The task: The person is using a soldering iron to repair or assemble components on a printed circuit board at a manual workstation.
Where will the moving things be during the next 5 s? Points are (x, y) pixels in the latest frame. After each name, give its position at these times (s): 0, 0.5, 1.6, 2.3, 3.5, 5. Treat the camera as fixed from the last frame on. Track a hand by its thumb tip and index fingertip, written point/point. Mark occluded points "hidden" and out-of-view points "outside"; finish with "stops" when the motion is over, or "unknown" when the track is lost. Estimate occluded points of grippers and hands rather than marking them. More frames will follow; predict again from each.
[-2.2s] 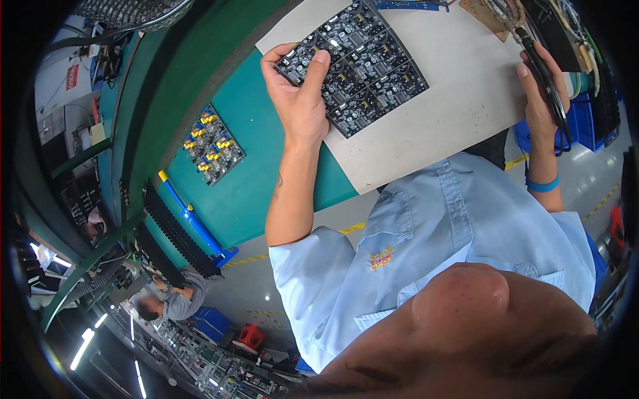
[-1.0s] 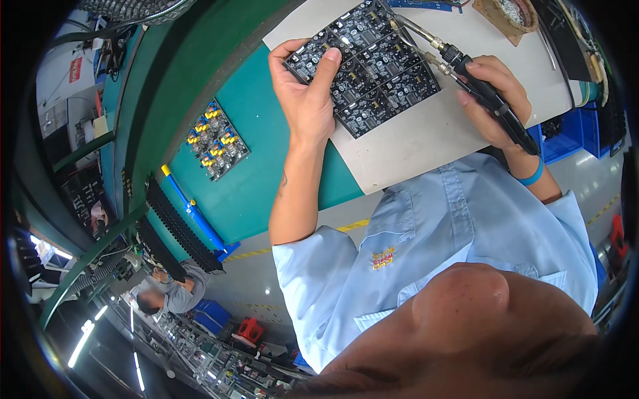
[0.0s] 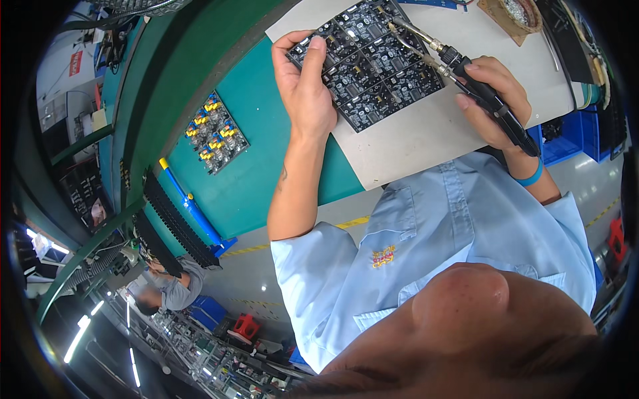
black circuit board panel: (366, 62) (348, 55) (350, 58) (350, 57) (352, 52) (354, 52)
black soldering iron with solder feeder: (478, 90) (476, 88) (477, 91) (473, 91) (461, 114) (452, 114)
left hand: (320, 43)/(305, 35) (286, 35)/(289, 31) (288, 32)/(289, 29) (284, 32)/(289, 29) (321, 46)/(305, 23) (333, 53)/(308, 27)
right hand: (460, 98)/(462, 68) (459, 100)/(462, 70) (459, 101)/(463, 69) (457, 102)/(455, 77) (451, 123)/(442, 100) (445, 125)/(430, 101)

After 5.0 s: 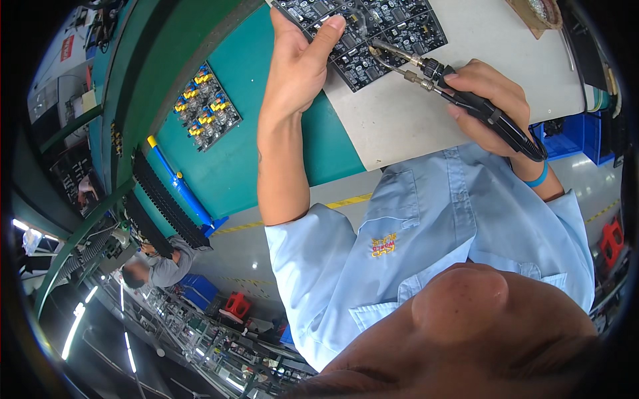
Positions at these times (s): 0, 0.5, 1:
black soldering iron with solder feeder: (465, 98) (480, 97) (568, 69)
right hand: (456, 109)/(444, 81) (471, 110)/(464, 76) (558, 70)/(576, 56)

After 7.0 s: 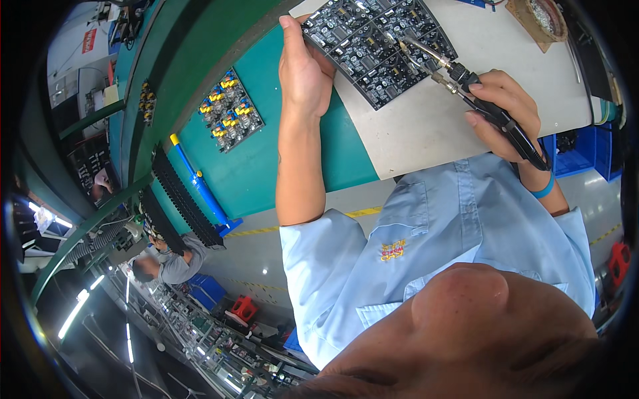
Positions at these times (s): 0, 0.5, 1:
left hand: (281, 18)/(322, 5) (278, 22)/(320, 16) (277, 22)/(323, 18)

